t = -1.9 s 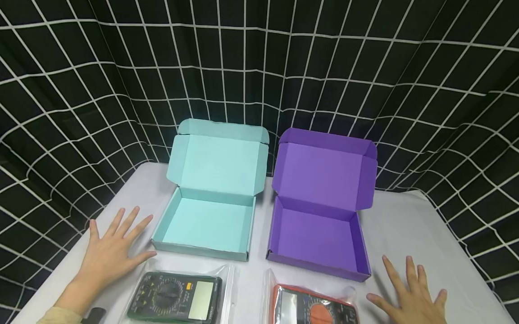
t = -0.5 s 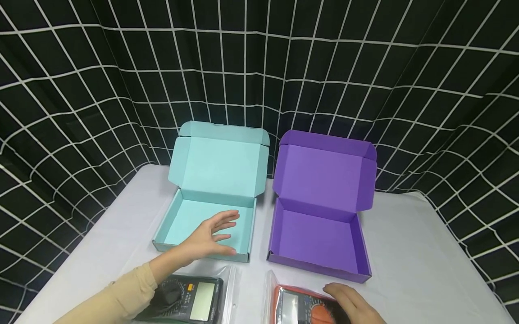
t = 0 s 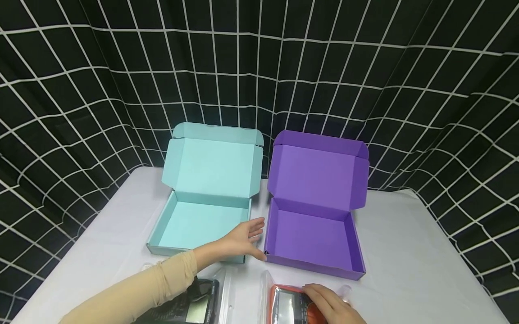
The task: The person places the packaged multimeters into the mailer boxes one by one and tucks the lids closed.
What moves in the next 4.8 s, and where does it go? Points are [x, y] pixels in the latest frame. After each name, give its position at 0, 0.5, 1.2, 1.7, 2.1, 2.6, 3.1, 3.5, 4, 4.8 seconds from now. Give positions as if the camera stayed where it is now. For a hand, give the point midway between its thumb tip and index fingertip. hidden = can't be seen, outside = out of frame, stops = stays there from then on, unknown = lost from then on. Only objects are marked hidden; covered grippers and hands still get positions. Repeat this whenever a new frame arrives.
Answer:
red multimeter in plastic bag: [307, 309] [308, 309] [308, 309] [310, 311] [319, 308] [325, 303] [327, 290] [326, 277] [324, 261] [324, 239]
right hand: [305, 310] [304, 308] [298, 311] [300, 312] [309, 311] [313, 304] [314, 291] [321, 277] [320, 260] [320, 238]

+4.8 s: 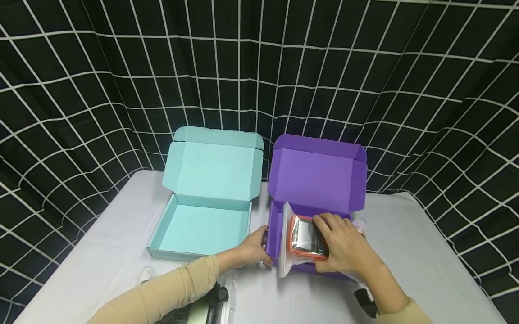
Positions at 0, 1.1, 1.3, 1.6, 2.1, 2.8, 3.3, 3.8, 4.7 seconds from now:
red multimeter in plastic bag: [324, 240] [318, 225] [317, 226] [313, 230] [312, 233] [311, 234] [312, 235] [313, 240] [313, 240]
left hand: [276, 246] [276, 245] [276, 246] [276, 246] [276, 245] [276, 245] [276, 242] [283, 193] [278, 181]
right hand: [320, 239] [315, 226] [313, 227] [309, 230] stops

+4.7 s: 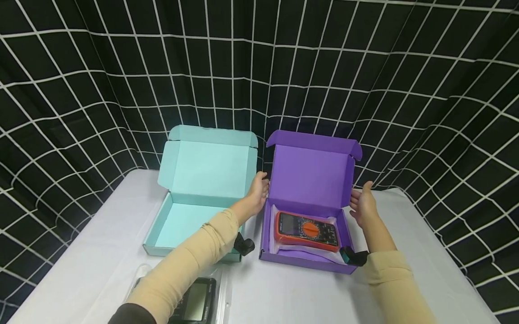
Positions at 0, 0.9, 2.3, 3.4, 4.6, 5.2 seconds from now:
purple mailer box: [310, 206] [310, 208] [310, 224] [308, 236] stops
left hand: [273, 178] [270, 193] [268, 199] unknown

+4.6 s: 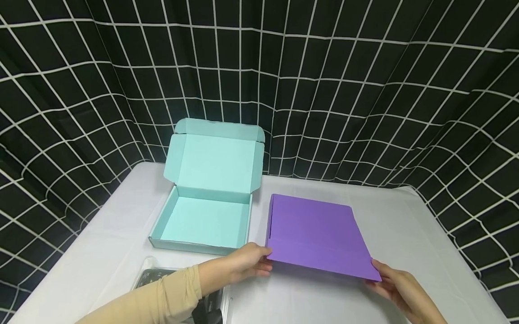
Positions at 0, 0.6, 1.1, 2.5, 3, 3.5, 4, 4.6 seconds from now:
left hand: [277, 256] [278, 257] [275, 262] [274, 245] [275, 245] [274, 243] [273, 246] [273, 249]
right hand: [373, 267] [370, 268] [369, 271] [368, 260] [366, 262] [362, 261] stops

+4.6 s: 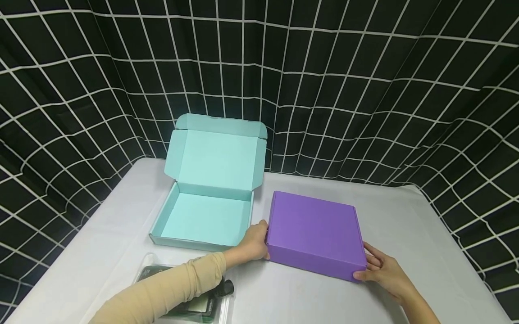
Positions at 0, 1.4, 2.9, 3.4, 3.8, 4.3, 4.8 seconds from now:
dark green multimeter in plastic bag: [185, 306] [185, 306] [185, 306] [185, 306] [172, 293] stops
left hand: [274, 247] [271, 244] [271, 247] [212, 298] [195, 294] [202, 302] [204, 302]
right hand: [364, 261] [363, 261] [364, 253] [364, 254] [364, 254] [367, 241] [305, 240]

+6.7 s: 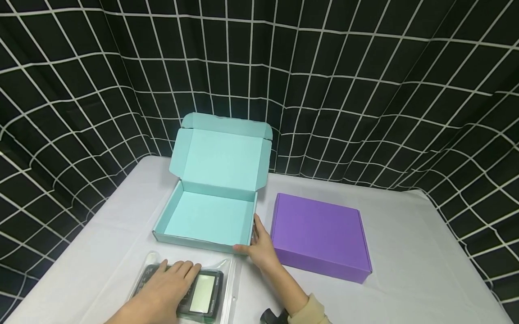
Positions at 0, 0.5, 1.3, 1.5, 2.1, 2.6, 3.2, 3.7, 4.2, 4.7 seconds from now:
dark green multimeter in plastic bag: [178, 292] [177, 294] [179, 292] [178, 286] [177, 271] [184, 256] [197, 232] [201, 221] [208, 212] [215, 208]
left hand: [200, 299] [202, 300] [205, 300] [200, 293] [188, 270] [194, 254] [205, 232] [210, 222] [218, 214] [225, 209]

